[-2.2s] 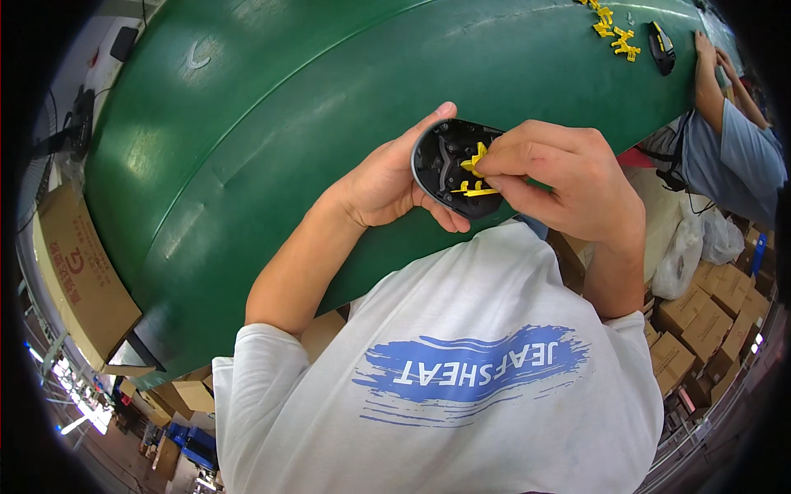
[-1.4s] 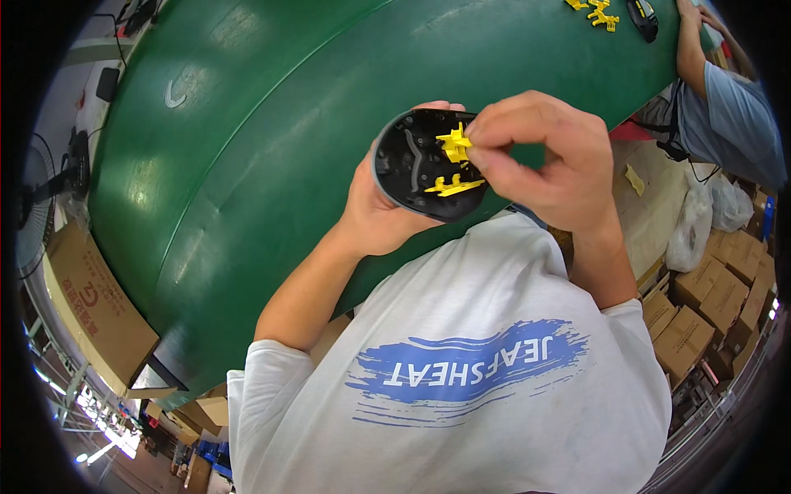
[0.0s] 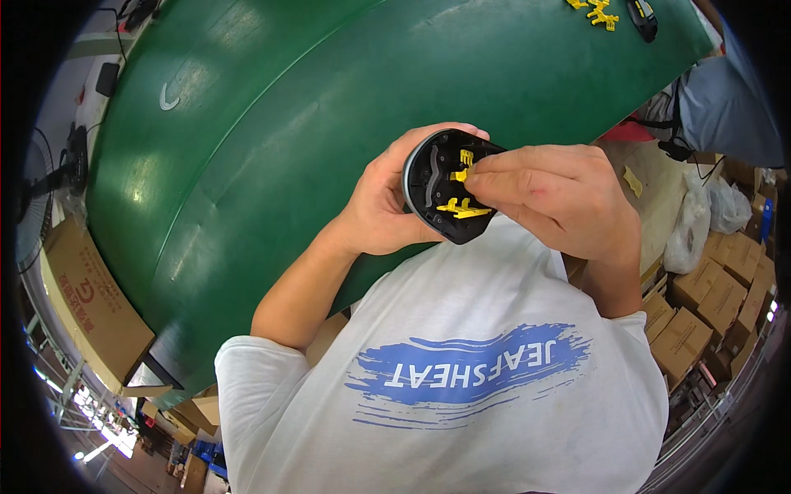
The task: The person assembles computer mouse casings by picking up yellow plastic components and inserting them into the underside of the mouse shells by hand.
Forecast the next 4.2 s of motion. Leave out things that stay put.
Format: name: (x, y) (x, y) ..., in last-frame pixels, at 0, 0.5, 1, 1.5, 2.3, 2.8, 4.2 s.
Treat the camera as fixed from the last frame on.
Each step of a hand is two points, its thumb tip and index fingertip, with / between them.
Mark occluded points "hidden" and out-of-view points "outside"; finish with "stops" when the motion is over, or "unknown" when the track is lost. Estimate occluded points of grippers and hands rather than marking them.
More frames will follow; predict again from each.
black and grey mouse shell: (450, 184) (443, 194) (450, 195) (440, 194) (431, 213) (423, 209) (316, 388)
yellow plastic button insert: (463, 167) (466, 177) (463, 179) (459, 177) (457, 193) (456, 189) hidden
left hand: (462, 245)/(468, 129) (469, 236)/(469, 125) (470, 235)/(464, 125) (470, 230)/(456, 122) (438, 207)/(455, 132) (417, 186)/(449, 119) (306, 388)/(316, 392)
right hand: (489, 191)/(484, 182) (487, 200)/(481, 181) (488, 202)/(475, 175) (488, 202)/(475, 170) (490, 225)/(476, 187) (497, 228)/(476, 191) outside

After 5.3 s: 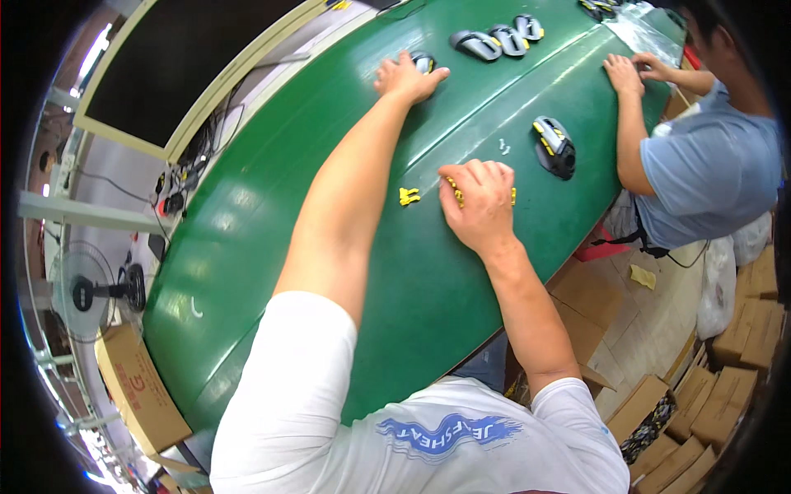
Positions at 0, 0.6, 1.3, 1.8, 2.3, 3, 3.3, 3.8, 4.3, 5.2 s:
black and grey mouse shell: (420, 64) (313, 292) (329, 391) (331, 399) (334, 397) (322, 392) (293, 374) (254, 489) hidden hidden
yellow plastic button insert: hidden hidden (334, 390) (336, 389) (339, 388) (330, 390) (301, 370) hidden hidden hidden
black and grey mouse shell: (476, 46) (476, 46) (476, 46) (476, 46) (476, 46) (476, 46) (476, 46) (476, 46) (476, 46) (454, 66)
left hand: (437, 73)/(396, 50) (319, 322)/(309, 264) (353, 414)/(310, 356) (363, 418)/(307, 375) (366, 414)/(313, 365) (341, 423)/(300, 347) (311, 398)/(268, 346) (252, 485)/(245, 491) (277, 483)/outside (439, 71)/(456, 41)
right hand: (443, 184)/(443, 175) (408, 212)/(409, 205) (344, 401)/(342, 393) (351, 399)/(344, 392) (360, 400)/(344, 388) outside outside (458, 172)/(457, 147) (454, 204)/(453, 189) (419, 225)/(416, 215)

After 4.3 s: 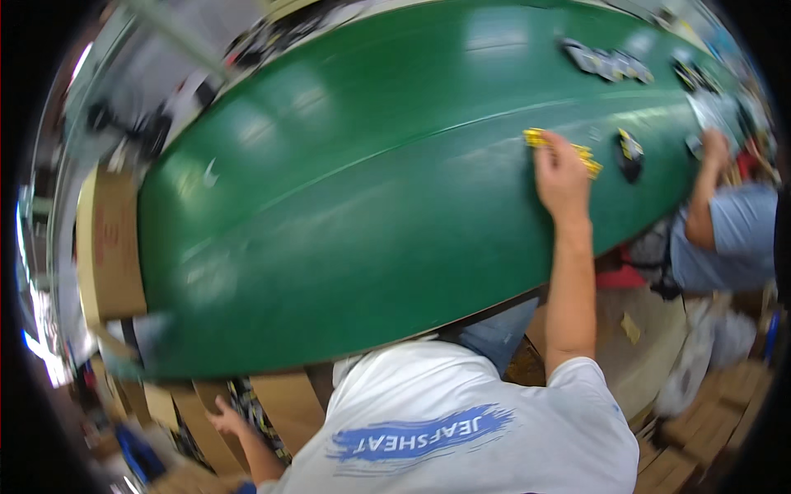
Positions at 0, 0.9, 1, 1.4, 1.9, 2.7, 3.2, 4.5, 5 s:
black and grey mouse shell: (578, 56) (594, 62) (590, 60) (467, 86) (372, 141) (364, 132) (364, 133) (408, 144) (378, 158)
yellow plastic button insert: hidden hidden (524, 139) (540, 134) (408, 108) (437, 139) (439, 159) hidden (403, 156)
left hand: (222, 388)/(210, 400) (558, 51)/(579, 36) (554, 56)/(567, 37) (430, 76)/(428, 62) (346, 140)/(377, 131) (351, 135)/(387, 128) (354, 138)/(388, 130) (432, 186)/(416, 127) (397, 198)/(387, 132)
right hand: (549, 147)/(550, 136) (517, 148)/(518, 138) (524, 148)/(526, 139) (535, 137)/(536, 129) (408, 115)/(404, 95) (433, 123)/(424, 131) (420, 135)/(439, 150) (475, 152)/(471, 136) (417, 169)/(413, 154)

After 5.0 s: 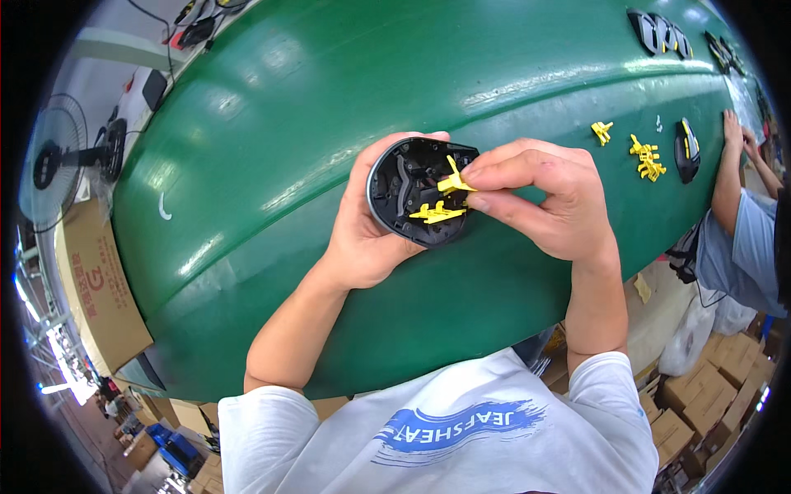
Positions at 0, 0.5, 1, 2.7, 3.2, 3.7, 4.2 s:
black and grey mouse shell: (420, 191) (439, 204) (427, 203) hidden hidden hidden hidden
yellow plastic button insert: (454, 180) (444, 183) (435, 185) hidden hidden hidden hidden
black and grey mouse shell: (644, 31) (644, 31) (644, 31) (644, 31) (644, 31) (610, 18) (562, 24)
yellow plastic button insert: (602, 131) (602, 131) (602, 131) hidden (606, 211) (595, 203) (578, 227)
left hand: (444, 235)/(417, 134) (453, 238)/(431, 147) (452, 240)/(417, 142) (267, 429)/(273, 435) (175, 266)/(151, 257) (633, 32)/outside (595, 29)/outside
right hand: (476, 197)/(473, 180) (470, 200)/(462, 186) (461, 200)/(454, 181) (575, 102)/(575, 79) (590, 218)/(597, 191) (584, 224)/(600, 207) (581, 229)/(590, 215)

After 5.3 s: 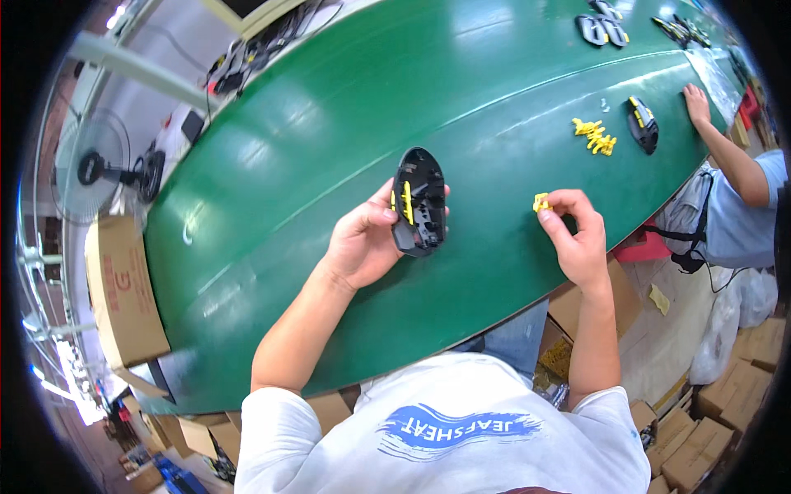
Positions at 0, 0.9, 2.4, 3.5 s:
black and grey mouse shell: (419, 201) (386, 245) (387, 272) (425, 294)
yellow plastic button insert: (541, 203) (455, 266) (488, 282) (445, 276)
left hand: (390, 214)/(427, 166) (401, 273)/(397, 195) (421, 292)/(398, 211) (442, 319)/(428, 248)
right hand: (541, 213)/(544, 203) (490, 236)/(488, 228) (491, 286)/(493, 269) (456, 295)/(452, 286)

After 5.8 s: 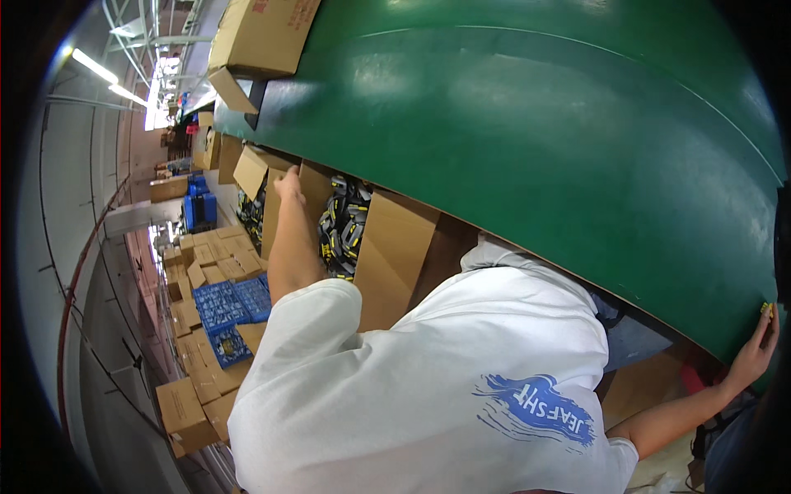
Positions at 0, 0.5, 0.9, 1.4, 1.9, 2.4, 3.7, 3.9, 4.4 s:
black and grey mouse shell: hidden hidden hidden hidden (720, 258) (691, 256) (682, 247) (682, 245) (681, 258)
yellow plastic button insert: (766, 309) (747, 338) (750, 335) (755, 340) (722, 309) (696, 275) (717, 272) (715, 273) (672, 273)
left hand: (296, 163)/(284, 171) (559, 3)/outside unknown
right hand: (768, 317)/(773, 306) (747, 330)/(752, 324) (752, 324)/(755, 327) unknown

